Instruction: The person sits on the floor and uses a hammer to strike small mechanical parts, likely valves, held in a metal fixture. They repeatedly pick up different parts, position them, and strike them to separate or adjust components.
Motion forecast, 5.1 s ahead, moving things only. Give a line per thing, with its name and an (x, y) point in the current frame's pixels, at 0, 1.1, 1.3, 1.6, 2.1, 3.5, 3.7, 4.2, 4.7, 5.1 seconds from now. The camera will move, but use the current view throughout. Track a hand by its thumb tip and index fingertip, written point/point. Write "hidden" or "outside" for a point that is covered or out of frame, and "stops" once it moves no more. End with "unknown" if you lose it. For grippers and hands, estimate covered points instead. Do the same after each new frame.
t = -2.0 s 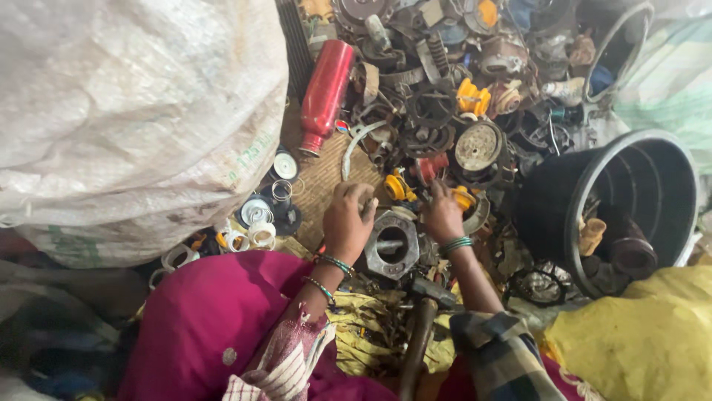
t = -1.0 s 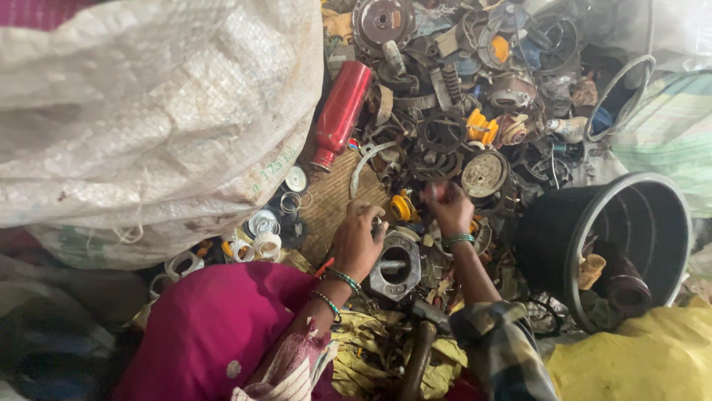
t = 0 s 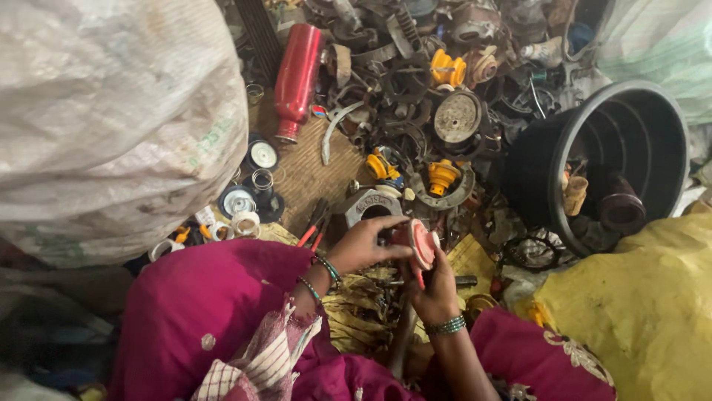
red metal regulator valve: (415, 244) (408, 144) stops
hammer with wooden handle: (405, 325) (405, 325) (405, 325) (405, 325) (405, 295) (436, 260) stops
small metal pin: hidden (363, 206) (365, 206) (363, 205) (360, 204) (352, 186) hidden hidden hidden (327, 171)
left hand: (408, 253)/(406, 218) (380, 209)/(375, 200) (379, 209)/(374, 201) (376, 207)/(371, 200) (375, 205)/(369, 199) (348, 193)/(343, 186) (331, 178)/(322, 166) (285, 161)/(269, 148) (319, 160)/(306, 145) (350, 164)/(338, 146)
right hand: (437, 244)/(420, 236) (430, 229)/(422, 222) (424, 230)/(418, 225) (412, 243)/(413, 233) (412, 281)/(436, 258) (410, 255)/(429, 236) (392, 262)/(397, 246) (375, 282)/(382, 263) (346, 352)/(334, 333) outside/(413, 372)

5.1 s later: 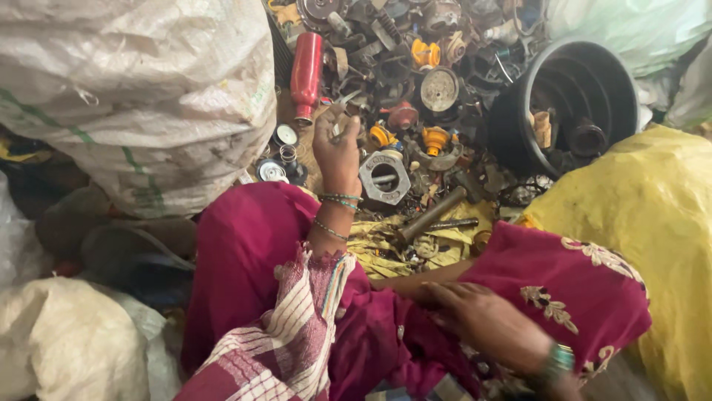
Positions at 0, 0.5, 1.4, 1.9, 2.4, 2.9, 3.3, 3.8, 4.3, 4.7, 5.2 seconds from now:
pinkish-red valve with cream plastic collar: (453, 47) (453, 47) (453, 47) (453, 47) (453, 47) (453, 47) (456, 58) (458, 54) (492, 70) (460, 119) (385, 163)
small metal pin: (337, 128) (342, 124) hidden hidden hidden (362, 162) (365, 177) (366, 169) (364, 157) hidden hidden
left hand: (354, 119)/(343, 107) (361, 115)/(349, 101) (298, 111)/(291, 103) (359, 114)/(353, 103) (369, 147)/(364, 141) (372, 157)/(366, 153) (375, 179)/(368, 171) (374, 171)/(367, 165) (376, 155)/(370, 150) (406, 164)/(396, 137) (384, 188)/(377, 157)
right hand: (441, 322)/(429, 282) (587, 354)/(540, 289) (528, 313)/(525, 282) unknown

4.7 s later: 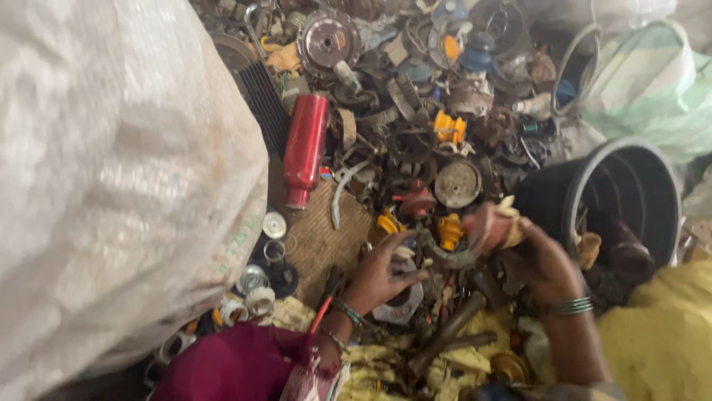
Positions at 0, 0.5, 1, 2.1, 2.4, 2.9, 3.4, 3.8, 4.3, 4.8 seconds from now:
pinkish-red valve with cream plastic collar: (493, 227) (401, 280) (363, 267) (377, 261) (371, 258) (366, 248) (379, 258) stops
hammer with wooden handle: (454, 325) (454, 325) (442, 312) (504, 283) (418, 290) (626, 322) (640, 368) (428, 281) (645, 360) (456, 288)
left hand: (424, 276)/(413, 236) (394, 298)/(385, 251) (358, 289)/(347, 261) (372, 280)/(362, 249) (367, 271)/(352, 252) (360, 257)/(349, 239) (372, 268)/(360, 249) (376, 267)/(368, 243) (374, 272)/(363, 253) (375, 271)/(363, 254)
right hand: (524, 223)/(501, 218) (450, 282)/(434, 281) (422, 318)/(446, 308) (469, 321)/(491, 293) (415, 322)/(430, 298) (544, 348)/(599, 337) (581, 371)/(639, 351) (420, 310)/(430, 307) (578, 355)/(623, 334) (440, 326)/(450, 309)

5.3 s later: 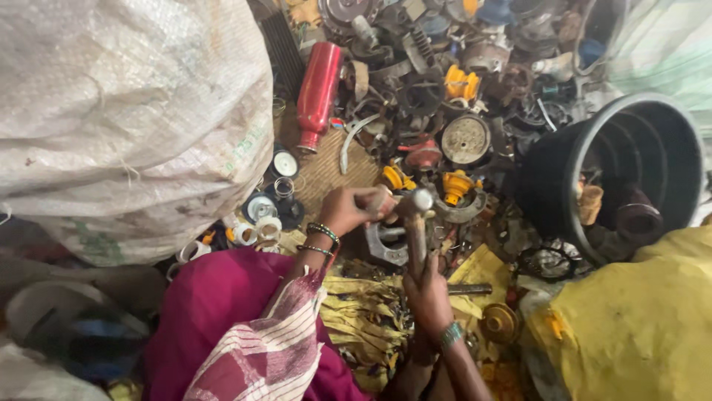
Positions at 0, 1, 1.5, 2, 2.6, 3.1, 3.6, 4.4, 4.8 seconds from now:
pinkish-red valve with cream plastic collar: (382, 203) (387, 205) (384, 198) (368, 197) (380, 206) (376, 209) (380, 206) (383, 203) (373, 193)
hammer with wooden handle: (416, 243) (486, 237) (424, 248) (617, 258) (543, 245) (510, 241) (460, 240) (506, 230) (414, 241)
left hand: (384, 215)/(379, 195) (387, 211)/(377, 196) (383, 207)/(374, 187) (369, 210)/(359, 181) (376, 222)/(377, 189) (364, 215)/(380, 195) (377, 212)/(382, 190) (378, 205)/(386, 190) (369, 199)/(368, 192)
right hand: (414, 271)/(434, 250) (459, 272)/(481, 253) (415, 266)/(423, 258) (541, 266)/(591, 260) (502, 266)/(518, 252) (478, 271)/(495, 252) (435, 269)/(453, 252) (460, 260)/(484, 248) (411, 265)/(428, 249)

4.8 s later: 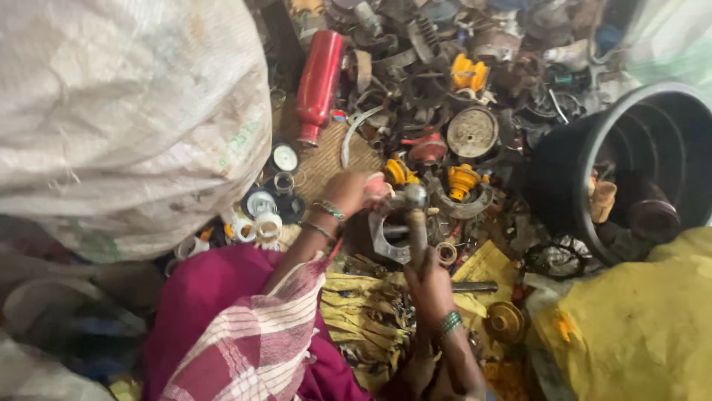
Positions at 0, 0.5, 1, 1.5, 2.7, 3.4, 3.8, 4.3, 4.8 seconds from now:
pinkish-red valve with cream plastic collar: (376, 187) (379, 196) (377, 198) (381, 203) (364, 204) (362, 207) (355, 197) (366, 193) (364, 187)
hammer with wooden handle: (418, 236) (547, 244) (513, 235) (505, 231) (456, 231) (543, 260) (407, 253) (441, 250) (438, 258)
left hand: (373, 193)/(371, 186) (372, 186)/(372, 185) (369, 190)/(370, 189) (367, 193)/(369, 192) (354, 194)/(358, 189) (351, 188)/(347, 188) (344, 186)/(340, 188) (365, 194)/(357, 179) (352, 173)/(353, 166)
right hand: (415, 261)/(432, 245) (502, 267)/(529, 255) (459, 268)/(489, 251) (472, 265)/(491, 249) (438, 263)/(454, 250) (485, 278)/(513, 269) (399, 273)/(415, 264) (427, 267)/(441, 258) (427, 276)/(437, 266)

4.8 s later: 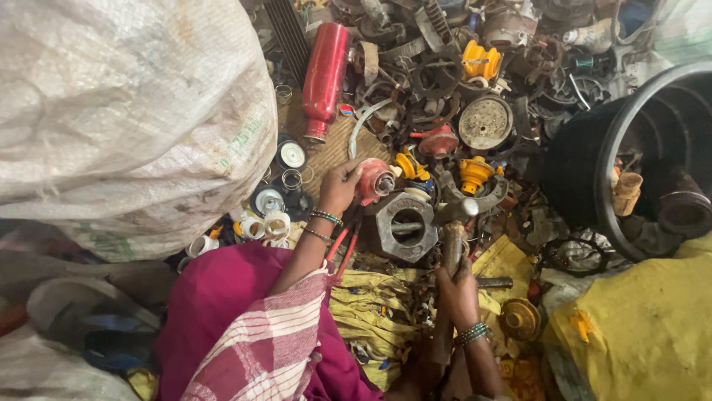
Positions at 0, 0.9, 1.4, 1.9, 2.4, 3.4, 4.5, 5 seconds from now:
pinkish-red valve with cream plastic collar: (375, 180) (396, 202) (389, 204) (394, 206) (388, 211) (379, 190) (405, 227) (410, 239)
hammer with wooden handle: (452, 252) (444, 255) (445, 256) (445, 255) (446, 256) (447, 257) (446, 268) (446, 268)
left hand: (362, 168)/(363, 159) (395, 207)/(404, 195) (386, 222)/(383, 181) (400, 227)/(395, 180) (389, 234)/(393, 173) (369, 180)/(368, 168) (404, 207)/(400, 204) (410, 218)/(403, 220)
right hand: (440, 270)/(451, 260) (434, 272)/(449, 265) (433, 272)/(451, 266) (433, 273)/(452, 266) (434, 273)/(452, 265) (436, 271)/(451, 267) (421, 260)/(449, 224) (423, 258)/(433, 236)

